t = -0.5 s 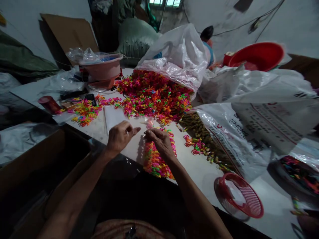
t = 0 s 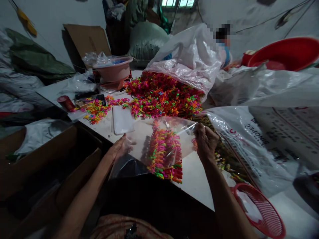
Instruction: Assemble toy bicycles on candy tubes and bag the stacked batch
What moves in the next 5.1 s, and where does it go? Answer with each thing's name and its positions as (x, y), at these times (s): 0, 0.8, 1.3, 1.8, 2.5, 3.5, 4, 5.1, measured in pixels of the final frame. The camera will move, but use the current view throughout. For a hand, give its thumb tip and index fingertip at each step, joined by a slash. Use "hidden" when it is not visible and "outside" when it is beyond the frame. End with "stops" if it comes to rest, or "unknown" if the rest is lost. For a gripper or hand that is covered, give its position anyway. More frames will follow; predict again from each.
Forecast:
clear plastic bag: (157, 146) (177, 147) (180, 139) (150, 105) (165, 103) (168, 105) (167, 109) (163, 135)
stacked batch of colorful toy bicycles: (166, 155) (166, 155) (166, 155) (166, 155) (166, 155) (166, 155) (166, 155) (160, 177)
left hand: (127, 133)/(129, 138) (178, 149)/(166, 149) (177, 127)/(178, 120) (171, 119)/(173, 120) (153, 116)/(153, 117) (154, 122)/(151, 124) (155, 125)/(153, 130) (149, 154)/(151, 152)
right hand: (201, 123)/(197, 135) (161, 163)/(167, 164) (196, 141)/(189, 134) (177, 129)/(183, 116) unknown

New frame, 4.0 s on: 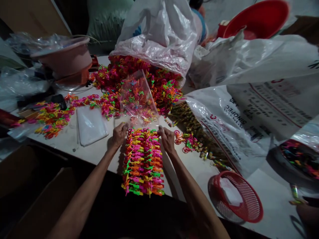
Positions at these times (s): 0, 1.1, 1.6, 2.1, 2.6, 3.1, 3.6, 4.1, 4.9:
clear plastic bag: (139, 103) (138, 135) (141, 142) (135, 156) (136, 158) (134, 162) (132, 166) (128, 178) (140, 172)
stacked batch of colorful toy bicycles: (144, 161) (139, 189) (135, 199) (131, 225) (133, 236) (128, 219) (126, 220) (123, 219) (137, 182)
left hand: (129, 125)/(127, 130) (127, 160)/(129, 157) (125, 163)/(121, 163) (119, 160)/(121, 163) (123, 180)/(123, 182) (110, 179)/(111, 175) (109, 180)/(113, 179) (91, 222)/(100, 218) (101, 168)/(104, 168)
right hand: (160, 126)/(159, 135) (148, 168)/(148, 164) (152, 171)/(159, 167) (153, 177)/(155, 177) (155, 184)/(154, 186) (148, 202)/(145, 199) (155, 196)/(152, 192) outside/(148, 234) (189, 167)/(189, 171)

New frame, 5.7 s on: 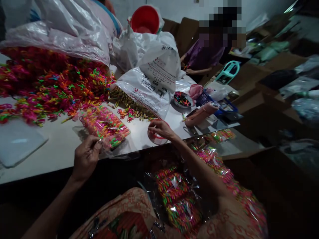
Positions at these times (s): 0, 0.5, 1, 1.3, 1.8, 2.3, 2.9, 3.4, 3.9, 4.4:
clear plastic bag: (107, 129) (107, 132) (106, 131) (104, 130) (99, 127) (90, 119) (100, 130) (101, 129) (186, 215) outside
stacked batch of colorful toy bicycles: (105, 126) (105, 127) (104, 126) (102, 125) (97, 126) (89, 120) (98, 127) (99, 126) (184, 205) outside
small white paper label: hidden (160, 126) (164, 124) (169, 126) (121, 139) hidden hidden hidden (182, 200) hidden
left hand: (101, 141)/(102, 146) (101, 153)/(101, 152) (112, 154)/(111, 145) (113, 148)/(116, 144) (118, 139)/(120, 137) (115, 115)/(119, 114) (135, 166)/(137, 165) (109, 171)/(114, 169) unknown
right hand: (147, 128)/(150, 130) (157, 126)/(164, 130) (161, 121)/(168, 128) (165, 121)/(170, 130) (119, 139)/(117, 142) (98, 125)/(97, 125) (100, 129)/(113, 125) (106, 123)/(111, 126) (187, 215)/(198, 225) outside

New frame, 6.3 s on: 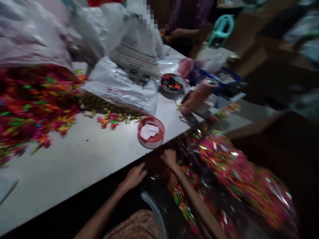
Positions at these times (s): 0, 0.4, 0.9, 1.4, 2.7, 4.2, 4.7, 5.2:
yellow toy bicycle with red wheels: hidden hidden hidden hidden (61, 150) (50, 182) (53, 187) (51, 193)
pink toy bicycle: hidden hidden hidden hidden (73, 145) (59, 174) (62, 178) (64, 184)
orange toy bicycle on a candy tube: hidden (98, 121) (98, 121) (63, 146) (23, 172) stops
green toy bicycle with pink wheels: hidden (106, 119) (90, 128) (85, 137) (80, 146) (53, 159) stops
small candy tube: hidden hidden hidden hidden hidden (62, 161) (62, 163) (60, 168)
left hand: (145, 171)/(146, 164) (92, 167)/(98, 158) (64, 136)/(65, 127) (63, 151)/(64, 144) (58, 161)/(61, 149) (46, 180)/(51, 175) (51, 178)/(53, 179) (48, 190)/(55, 185)
right hand: (155, 159)/(156, 156) (112, 128)/(113, 125) (92, 134)/(94, 125) (91, 137)/(90, 131) (87, 143)/(87, 139) (51, 170)/(65, 161) (49, 173)/(63, 164) (50, 183)/(63, 174)

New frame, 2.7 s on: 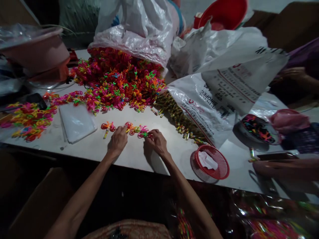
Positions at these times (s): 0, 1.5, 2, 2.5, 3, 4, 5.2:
yellow toy bicycle with red wheels: (129, 127) (126, 150) (126, 155) (127, 160) (126, 164) (124, 161) (126, 162)
pink toy bicycle: (138, 129) (132, 149) (133, 154) (135, 161) (136, 167) (128, 161) (131, 166)
small candy tube: hidden (139, 141) (140, 142) (139, 146) (136, 152) (135, 149) (140, 155)
left hand: (124, 134)/(128, 127) (128, 148)/(126, 144) (129, 148)/(126, 148) (132, 158)/(128, 155) (131, 162)/(129, 160) (127, 156)/(125, 154) (128, 157)/(126, 155)
right hand: (148, 135)/(148, 131) (133, 143)/(138, 141) (132, 144)/(137, 143) (132, 152)/(135, 150) (130, 160)/(133, 157) (129, 156)/(130, 151) (133, 166)/(128, 157)

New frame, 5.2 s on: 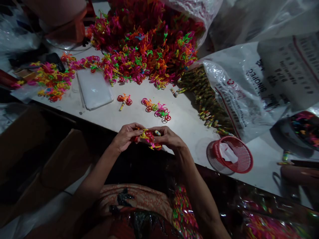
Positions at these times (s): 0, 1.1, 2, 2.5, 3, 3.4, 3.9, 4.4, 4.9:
yellow toy bicycle with red wheels: (143, 136) (139, 136) (136, 131) (140, 123) (140, 127) (144, 131) (145, 131) (143, 133) (142, 135)
pink toy bicycle: (152, 139) (152, 134) (149, 136) (153, 116) stops
small candy tube: (158, 133) (159, 135) (154, 134) (149, 125) (143, 131) (147, 129) (148, 130) (145, 132) (146, 132)
left hand: (146, 131)/(144, 130) (148, 136)/(146, 132) (139, 131)/(139, 127) (142, 125)/(137, 121) (144, 128)/(140, 122) (144, 129)/(141, 125) (145, 129)/(143, 124) (143, 132)/(142, 125) (142, 133)/(141, 127)
right hand: (149, 141)/(144, 132) (150, 136)/(149, 127) (152, 135)/(149, 133) (148, 127)/(147, 119) (143, 129)/(142, 128) (148, 127)/(148, 125) (149, 128)/(150, 128) (147, 129)/(148, 128) (147, 130)/(149, 130)

